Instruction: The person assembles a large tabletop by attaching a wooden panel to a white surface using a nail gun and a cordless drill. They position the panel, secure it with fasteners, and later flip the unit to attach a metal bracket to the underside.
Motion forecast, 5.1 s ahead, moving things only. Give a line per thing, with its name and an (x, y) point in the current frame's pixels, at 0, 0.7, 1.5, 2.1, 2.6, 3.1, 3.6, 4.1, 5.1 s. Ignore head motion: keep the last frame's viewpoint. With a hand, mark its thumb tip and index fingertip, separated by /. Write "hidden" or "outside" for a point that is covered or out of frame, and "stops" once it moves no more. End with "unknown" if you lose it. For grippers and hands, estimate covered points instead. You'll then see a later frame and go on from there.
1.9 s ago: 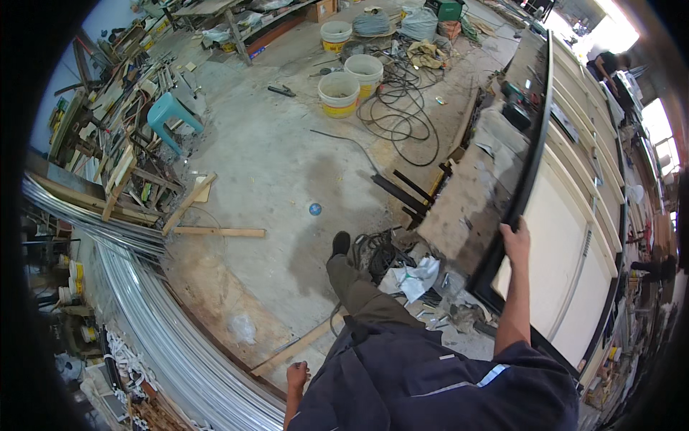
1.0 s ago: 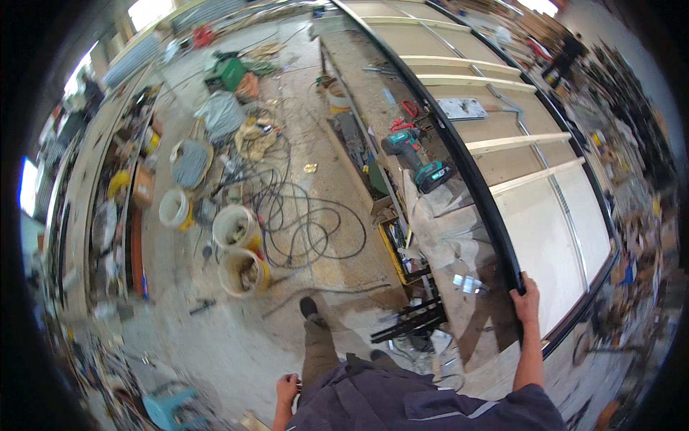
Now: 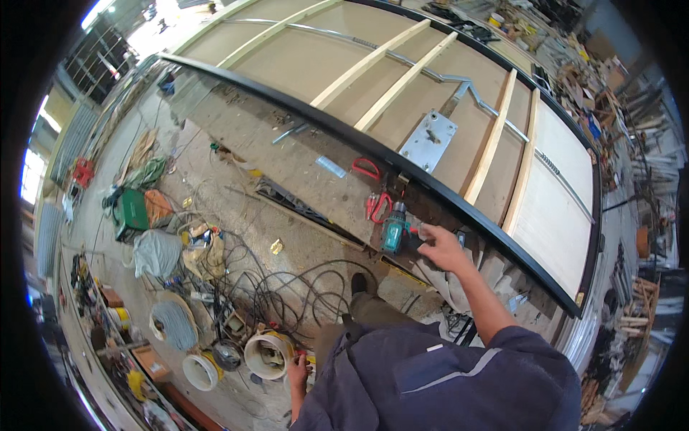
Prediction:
teal and black cordless drill: (407, 230) (417, 254) (485, 117) (465, 111) (466, 105) (465, 111) (482, 127) (395, 155) (239, 110)
left hand: (302, 355)/(305, 357) (301, 127)/(305, 129) (337, 105)/(336, 109) (335, 108)/(335, 109) (335, 106)/(334, 108) (335, 103)/(336, 104) (345, 107)/(340, 109) (307, 147)/(307, 145) (208, 232)/(210, 239)
right hand: (420, 252)/(423, 231) (410, 277)/(416, 247) (479, 129)/(480, 129) (458, 118)/(462, 128) (461, 112)/(466, 120) (460, 120)/(465, 124) (474, 134)/(476, 131) (390, 163)/(399, 151) (236, 126)/(241, 116)

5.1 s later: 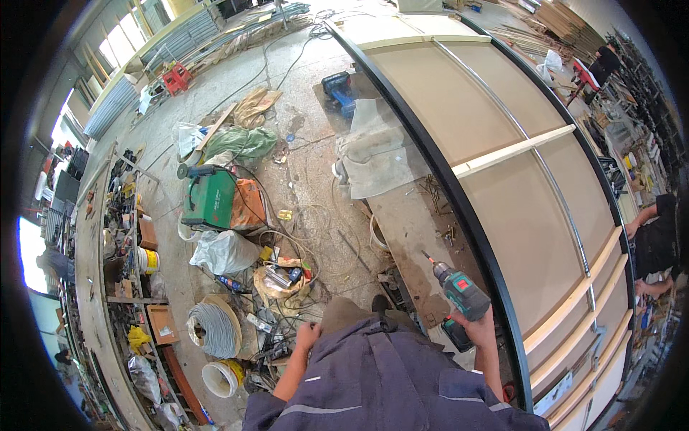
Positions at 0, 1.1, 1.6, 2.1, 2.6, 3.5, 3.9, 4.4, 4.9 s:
teal and black cordless drill: (463, 300) (408, 282) (414, 275) (391, 239) (416, 223) stops
blue and black cordless drill: (340, 95) (340, 99) (299, 109) (318, 126) (346, 147) (410, 398) outside outside outside
left hand: (319, 326)/(316, 328) (349, 131)/(359, 105) (299, 122)/(305, 118) (315, 142)/(323, 133) (332, 152)/(347, 149) (395, 410)/(414, 389) outside/(418, 430) (558, 366)/(567, 345) (591, 340)/(590, 332)
right hand: (450, 319)/(459, 303) (381, 283)/(411, 289) (393, 276)/(410, 275) (383, 251)/(397, 230) (406, 227)/(413, 211) (381, 380)/(397, 381) (396, 428)/(403, 430) outside outside

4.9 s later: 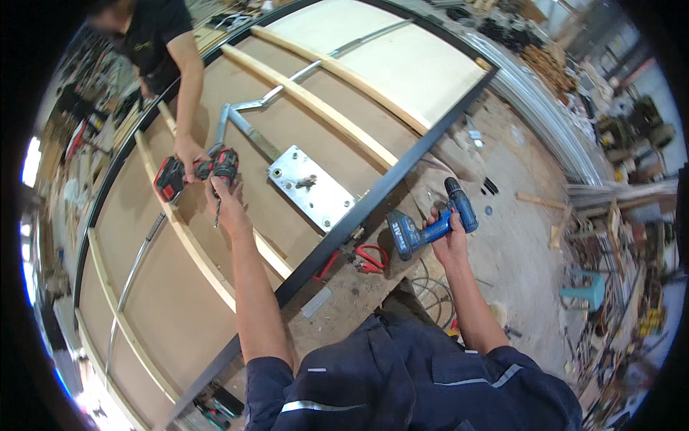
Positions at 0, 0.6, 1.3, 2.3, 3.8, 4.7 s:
blue and black cordless drill: (438, 223) (416, 223) stops
red and black cordless drill: (202, 172) (164, 174) (277, 95) (313, 133) (306, 144) (304, 143)
left hand: (213, 179)/(213, 172) (97, 241)/(122, 192) (305, 134)/(340, 121) (348, 224)/(345, 218) stops
right hand: (458, 213)/(447, 209) (378, 166)/(355, 117) (391, 133)/(369, 115) (328, 148)/(320, 129) (301, 152)/(298, 141) (303, 152)/(297, 140)

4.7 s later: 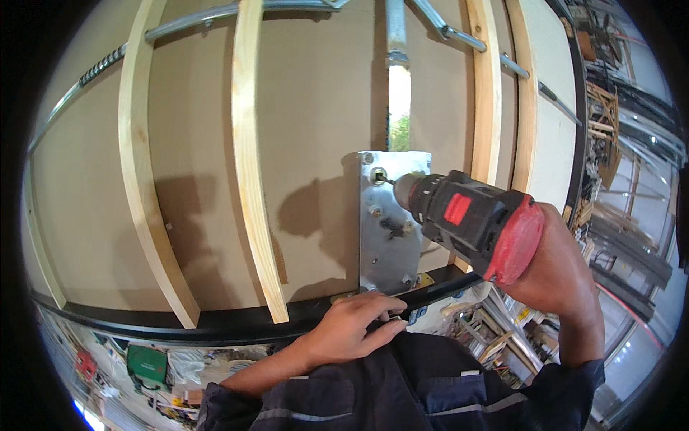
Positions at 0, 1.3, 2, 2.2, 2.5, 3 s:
red and black cordless drill: (474, 221) (471, 220) (468, 219) (469, 223) (464, 220) (459, 213)
right hand: (475, 269)/(481, 223) (484, 261)/(479, 214) (471, 259)/(471, 211) (470, 259)/(470, 208) (470, 253)/(466, 201) (469, 253)/(461, 196)

